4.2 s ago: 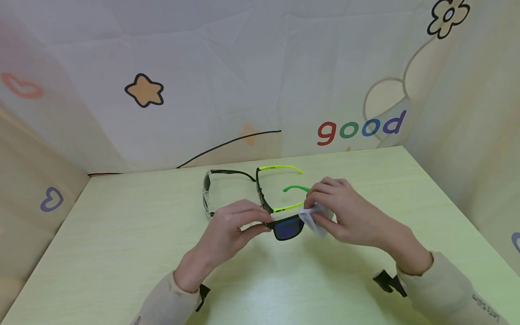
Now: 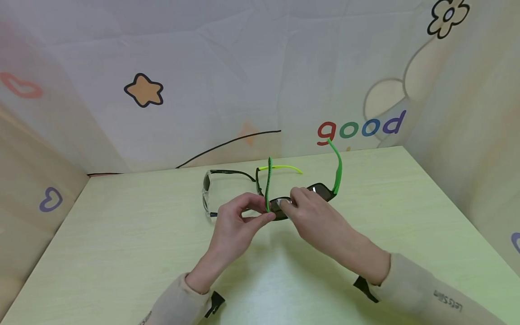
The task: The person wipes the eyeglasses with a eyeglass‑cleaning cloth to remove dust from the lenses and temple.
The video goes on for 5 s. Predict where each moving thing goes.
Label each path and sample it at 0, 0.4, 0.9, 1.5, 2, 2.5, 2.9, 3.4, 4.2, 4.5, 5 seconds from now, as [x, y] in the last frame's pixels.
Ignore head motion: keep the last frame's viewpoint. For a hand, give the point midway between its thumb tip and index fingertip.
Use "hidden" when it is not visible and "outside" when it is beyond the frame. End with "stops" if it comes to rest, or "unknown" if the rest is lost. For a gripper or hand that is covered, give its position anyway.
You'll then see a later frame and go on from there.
black sunglasses with green temples: [302, 196] [302, 196] [300, 194] [302, 197] [300, 199] [304, 201] [300, 201] [294, 206] stops
white cleaning cloth: [283, 204] [281, 208] [280, 214] [287, 203] [282, 212] [279, 213] [282, 209] [297, 201] [302, 202] [305, 195] [308, 192]
right hand: [288, 206] [284, 209] [280, 209] [289, 206] [288, 214] [281, 212] [285, 209] [296, 199] [301, 200] [308, 198] [311, 197]

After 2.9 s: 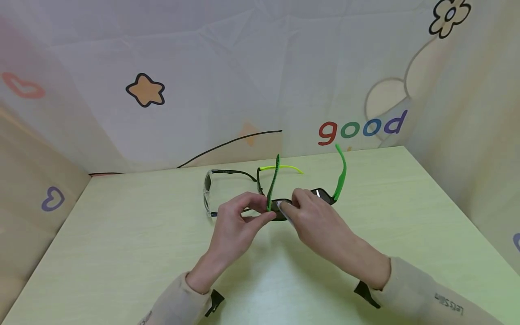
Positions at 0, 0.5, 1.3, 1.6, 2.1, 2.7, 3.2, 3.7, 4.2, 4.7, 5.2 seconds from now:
black sunglasses with green temples: [301, 200] [296, 206] [295, 202] [294, 204] [293, 205] [296, 204] [295, 204] [293, 205] [292, 207] [292, 208] [287, 209]
white cleaning cloth: [283, 209] [298, 201] [303, 202] [306, 195] [309, 192] [303, 200] [305, 199] [309, 193] [307, 195] [302, 207] [303, 207]
left hand: [274, 208] [270, 206] [271, 207] [271, 207] [269, 207] [271, 206] [271, 206] [270, 207] [269, 208] [267, 205] [262, 200]
right hand: [287, 209] [297, 199] [302, 200] [309, 198] [312, 196] [303, 202] [306, 199] [311, 197] [308, 201] [303, 207] [308, 205]

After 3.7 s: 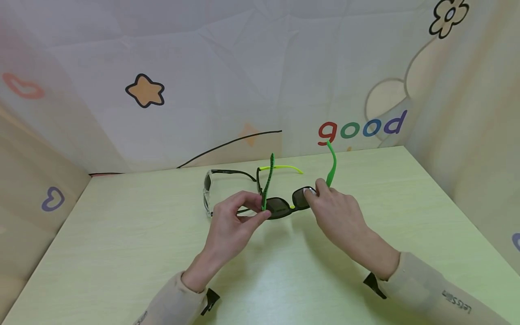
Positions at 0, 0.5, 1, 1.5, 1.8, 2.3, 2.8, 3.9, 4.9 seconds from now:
black sunglasses with green temples: [292, 206] [291, 207] [291, 208] [287, 209] [283, 210] [281, 213] [278, 216] [267, 224] [267, 204]
white cleaning cloth: [309, 193] [306, 195] [302, 207] [302, 207] [306, 204] [308, 203] [311, 212] [300, 234] [292, 230]
left hand: [269, 207] [268, 209] [266, 205] [261, 200] [259, 199] [257, 199] [255, 198] [251, 190] [262, 191]
right hand: [311, 198] [308, 201] [303, 208] [307, 206] [312, 200] [314, 198] [315, 206] [308, 220] [295, 222]

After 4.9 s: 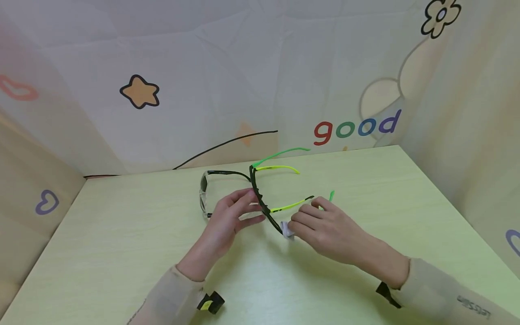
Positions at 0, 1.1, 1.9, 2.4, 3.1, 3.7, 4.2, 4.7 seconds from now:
black sunglasses with green temples: [263, 204] [256, 201] [251, 201] [245, 200] [241, 199] [247, 199] [253, 198] [254, 201]
white cleaning cloth: [288, 229] [271, 231] [276, 236] [292, 230] [299, 223] [286, 230] [276, 230] [275, 236]
left hand: [258, 191] [257, 190] [254, 189] [249, 189] [245, 189] [250, 189] [256, 189] [257, 190]
right hand: [291, 221] [277, 226] [279, 230] [294, 225] [301, 218] [287, 225] [277, 228] [277, 231]

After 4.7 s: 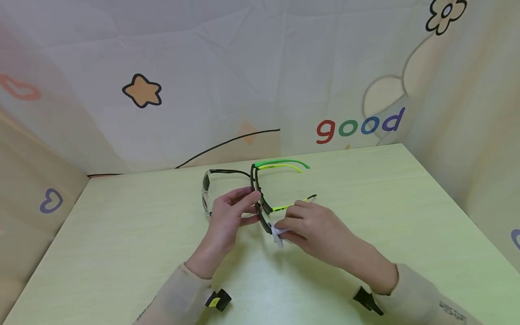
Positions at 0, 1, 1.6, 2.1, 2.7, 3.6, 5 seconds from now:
black sunglasses with green temples: [257, 200] [246, 206] [242, 208] [251, 214] [264, 225] [272, 237] [256, 217]
white cleaning cloth: [277, 235] [304, 229] [331, 207] [323, 200] [315, 202] [294, 200] [319, 195]
left hand: [259, 189] [250, 194] [246, 195] [255, 201] [268, 210] [280, 221] [259, 202]
right hand: [279, 230] [306, 225] [326, 198] [319, 189] [310, 193] [295, 198] [314, 187]

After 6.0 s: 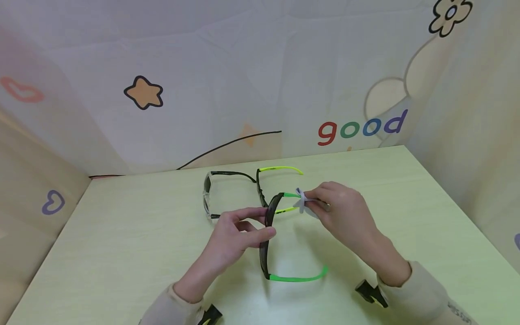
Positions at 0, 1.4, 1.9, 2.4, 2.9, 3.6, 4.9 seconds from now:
black sunglasses with green temples: [266, 234] [257, 226] [253, 218] [249, 212] [252, 209] [252, 205] [263, 202]
white cleaning cloth: [305, 203] [316, 200] [323, 199] [321, 211] [304, 237] [289, 236] [292, 234]
left hand: [273, 218] [263, 209] [257, 203] [252, 199] [255, 197] [255, 194] [260, 194]
right hand: [304, 200] [311, 194] [318, 190] [315, 202] [299, 230] [292, 232] [295, 229]

